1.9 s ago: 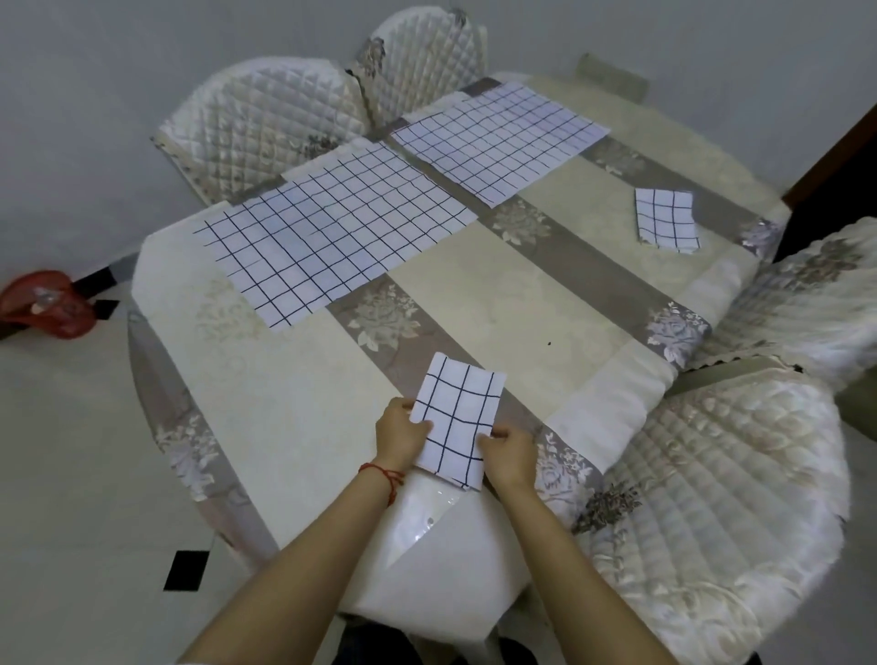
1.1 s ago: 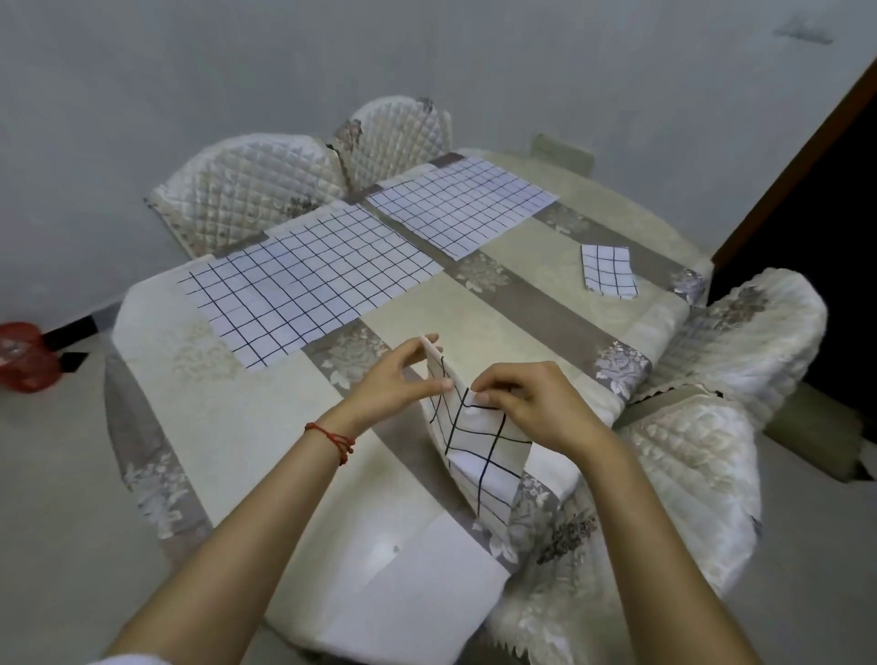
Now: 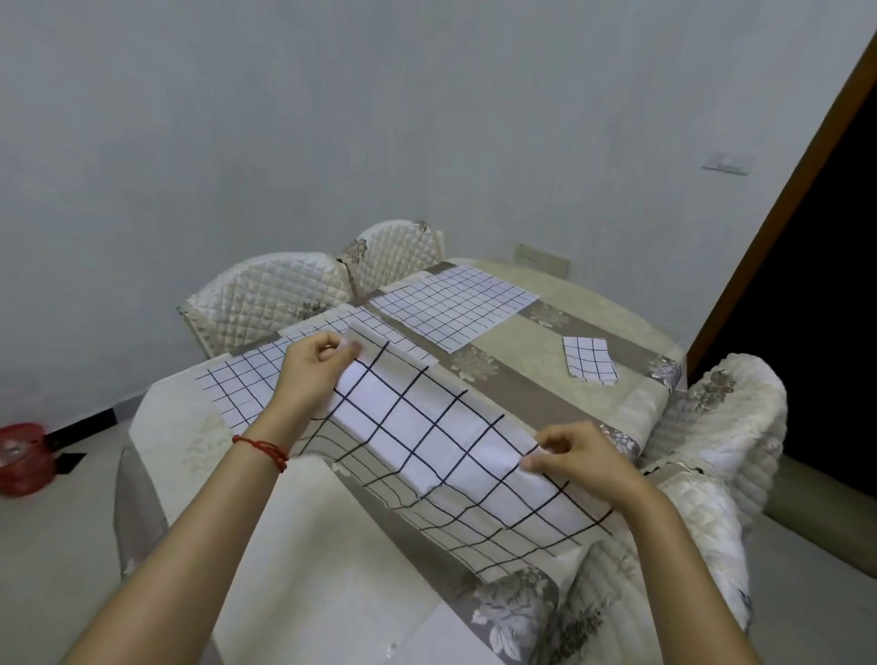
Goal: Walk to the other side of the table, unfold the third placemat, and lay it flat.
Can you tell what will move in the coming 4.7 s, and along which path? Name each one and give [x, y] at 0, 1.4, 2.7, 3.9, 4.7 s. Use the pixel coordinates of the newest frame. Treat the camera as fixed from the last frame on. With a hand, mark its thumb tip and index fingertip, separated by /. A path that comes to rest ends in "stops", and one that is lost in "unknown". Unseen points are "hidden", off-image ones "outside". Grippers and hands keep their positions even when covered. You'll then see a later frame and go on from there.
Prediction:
white grid-pattern placemat: [445, 459] [438, 469] [451, 466] [438, 424] [449, 382]
left hand: [358, 341]/[352, 355] [406, 390]/[416, 377] [477, 397]/[470, 422] [318, 342]/[324, 350] [304, 390]/[313, 390]
right hand: [515, 461]/[543, 469] [540, 419]/[539, 428] [489, 418]/[517, 436] [547, 338]/[547, 347] [587, 309]/[574, 314]

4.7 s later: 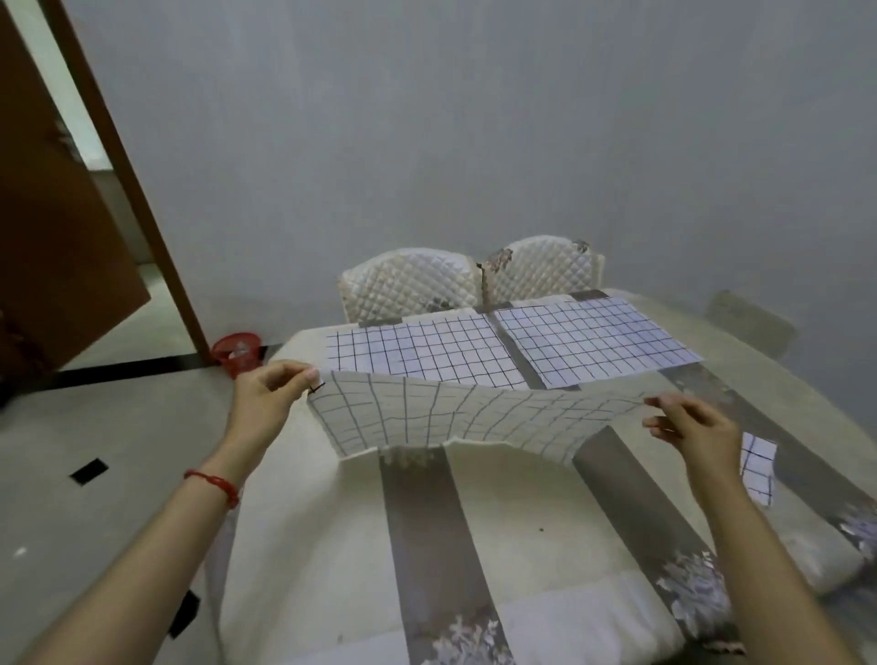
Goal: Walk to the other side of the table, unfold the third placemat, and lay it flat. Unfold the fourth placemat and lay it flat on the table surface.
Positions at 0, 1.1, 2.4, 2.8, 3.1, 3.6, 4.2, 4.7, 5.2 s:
white grid-pattern placemat: [466, 415] [492, 491] [479, 502] [481, 495] stops
left hand: [316, 371]/[321, 374] [373, 570]/[375, 574] [364, 556]/[347, 557] [476, 478]/[469, 454] [421, 487]/[393, 469] [417, 462]/[399, 445] [446, 496]/[416, 481] [682, 471]/[661, 456] [706, 460]/[703, 461]
right hand: [665, 393]/[656, 393] [650, 520]/[633, 521] [607, 502]/[615, 507] [495, 475]/[483, 457] [551, 465]/[552, 448] [537, 443]/[538, 425] [576, 487]/[570, 468] [727, 460]/[725, 451] [767, 472]/[761, 460]

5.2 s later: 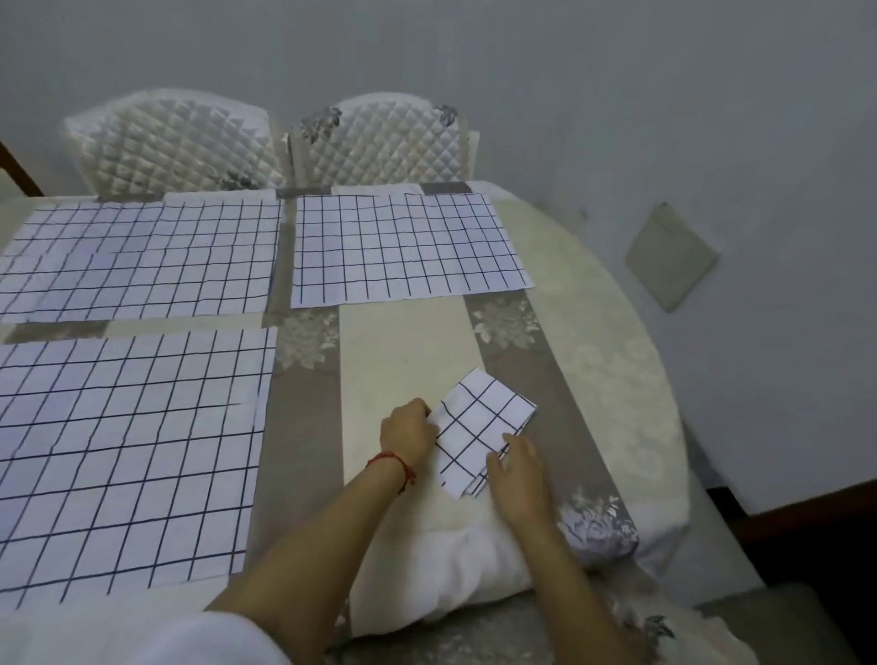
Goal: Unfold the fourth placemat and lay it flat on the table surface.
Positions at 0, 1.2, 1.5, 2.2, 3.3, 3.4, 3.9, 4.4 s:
white grid-pattern placemat: [478, 429] [419, 472] [412, 470] [547, 561] [448, 490] [470, 503] [489, 492] [449, 416]
left hand: [430, 424]/[430, 425] [392, 390]/[426, 420] [348, 430]/[355, 450] [531, 424]/[516, 395] [375, 295]/[374, 272] [445, 336]/[436, 278] [531, 213]/[515, 248] [285, 197]/[283, 209]
right hand: [491, 449]/[505, 430] [387, 476]/[394, 454] [446, 473]/[460, 463] [493, 377]/[498, 375] [603, 358]/[641, 412] [567, 332]/[661, 404] [591, 476]/[591, 466] [599, 312]/[620, 340]

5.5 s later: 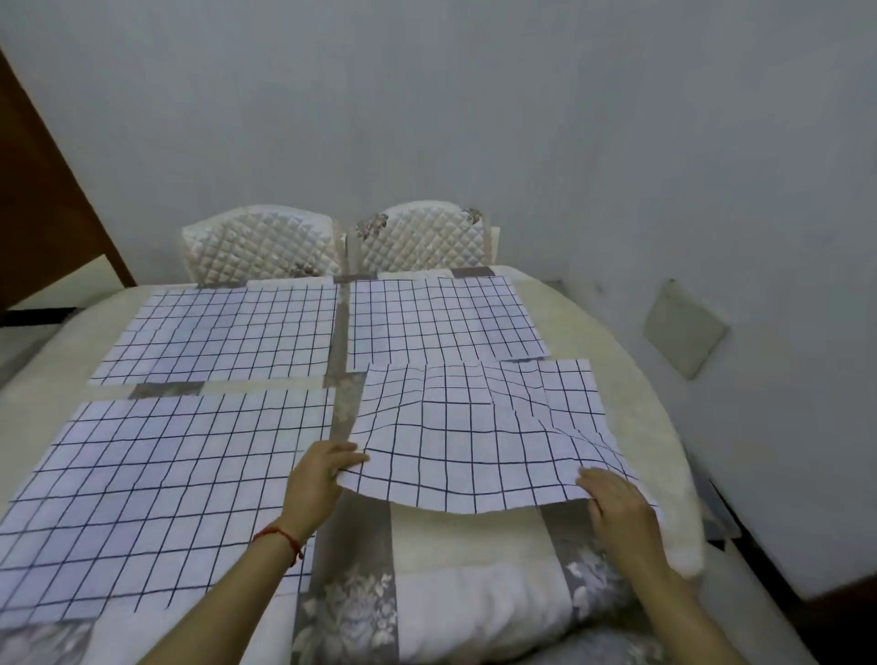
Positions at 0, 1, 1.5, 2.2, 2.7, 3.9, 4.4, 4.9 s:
white grid-pattern placemat: [486, 432] [472, 472] stops
left hand: [335, 481]/[364, 457] [391, 511]/[398, 493] [427, 448]/[406, 425] [426, 446]/[401, 425] [426, 448]/[402, 424] [530, 478]/[512, 457] outside/[870, 610] outside
right hand: [598, 490]/[580, 483] [532, 475]/[534, 452] [520, 455]/[530, 431] [453, 441]/[454, 419] [453, 455]/[456, 431] [675, 490]/[666, 471] outside outside

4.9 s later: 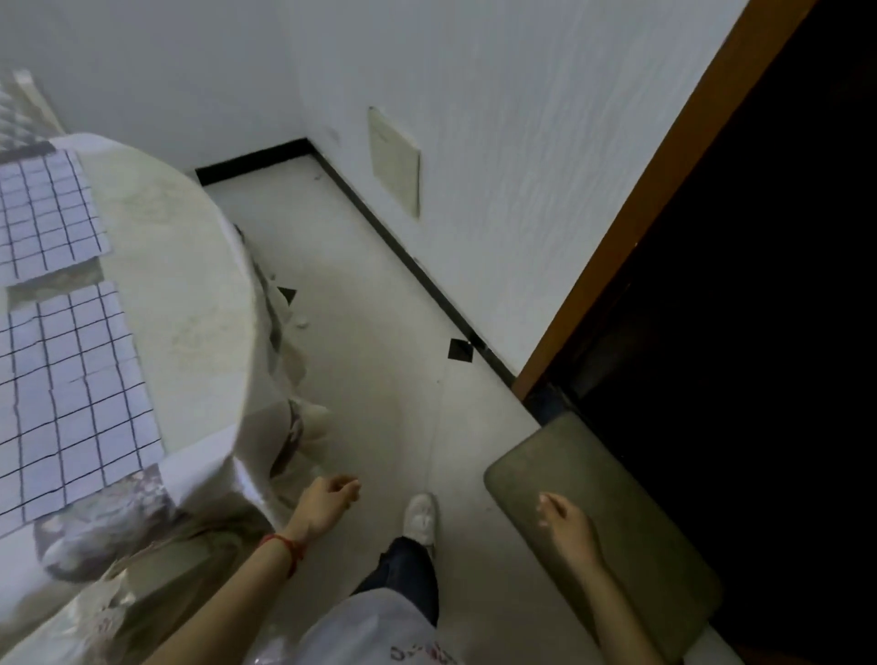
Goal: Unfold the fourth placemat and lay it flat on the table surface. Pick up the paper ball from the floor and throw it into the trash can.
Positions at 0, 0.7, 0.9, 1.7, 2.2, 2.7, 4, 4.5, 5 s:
crumpled white paper ball: [302, 324] [302, 324] [302, 324] [302, 324] [302, 324] [304, 322] [229, 167] [192, 147] [162, 183]
left hand: [355, 482]/[358, 492] [358, 284]/[360, 296] [339, 276]/[344, 287] [265, 197]/[272, 203] [290, 271]/[290, 279] [309, 315]/[300, 319] [228, 155]/[233, 157] [190, 131]/[196, 139] [158, 171]/[159, 173]
right hand: [537, 501]/[532, 503] [496, 303]/[495, 315] [469, 243]/[470, 253] [359, 172]/[358, 178] [342, 233]/[343, 239] [350, 274]/[352, 280] [299, 145]/[299, 153] [243, 105]/[243, 113] [204, 149]/[204, 156]

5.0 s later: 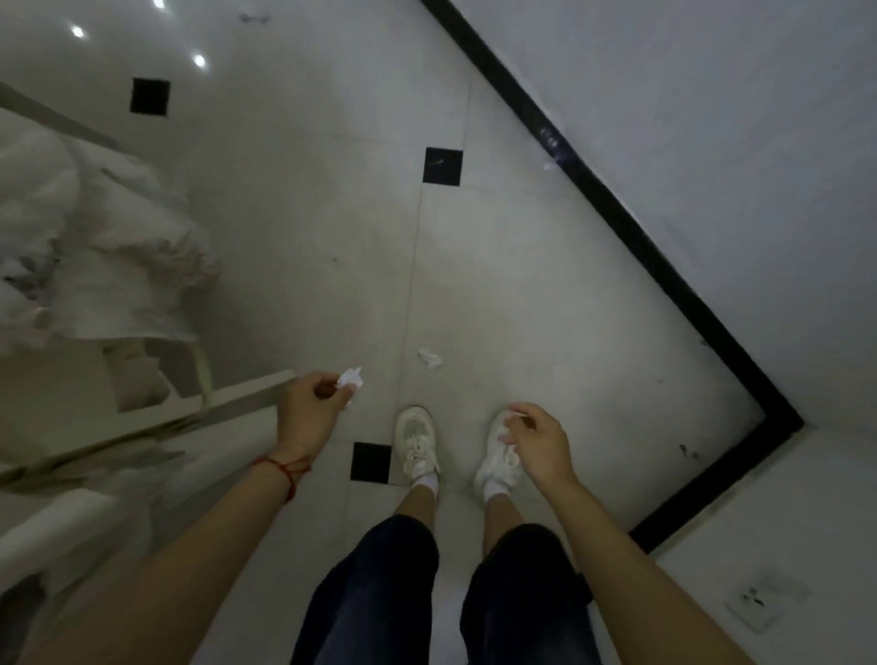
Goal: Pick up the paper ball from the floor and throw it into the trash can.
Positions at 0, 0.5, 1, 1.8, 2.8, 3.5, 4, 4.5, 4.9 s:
crumpled white paper ball: [349, 378] [387, 368] [389, 395] [364, 318] [211, 139] outside outside outside outside
crumpled white paper scrap: [430, 358] [430, 358] [422, 355] [466, 304] outside outside outside outside outside
left hand: [357, 379]/[354, 382] [387, 367]/[382, 370] [389, 394]/[383, 396] [368, 317]/[363, 319] [222, 122]/[230, 140] outside outside outside outside
right hand: [511, 417]/[504, 407] [436, 342]/[436, 333] [431, 362]/[421, 354] [475, 295]/[470, 287] outside outside outside outside outside

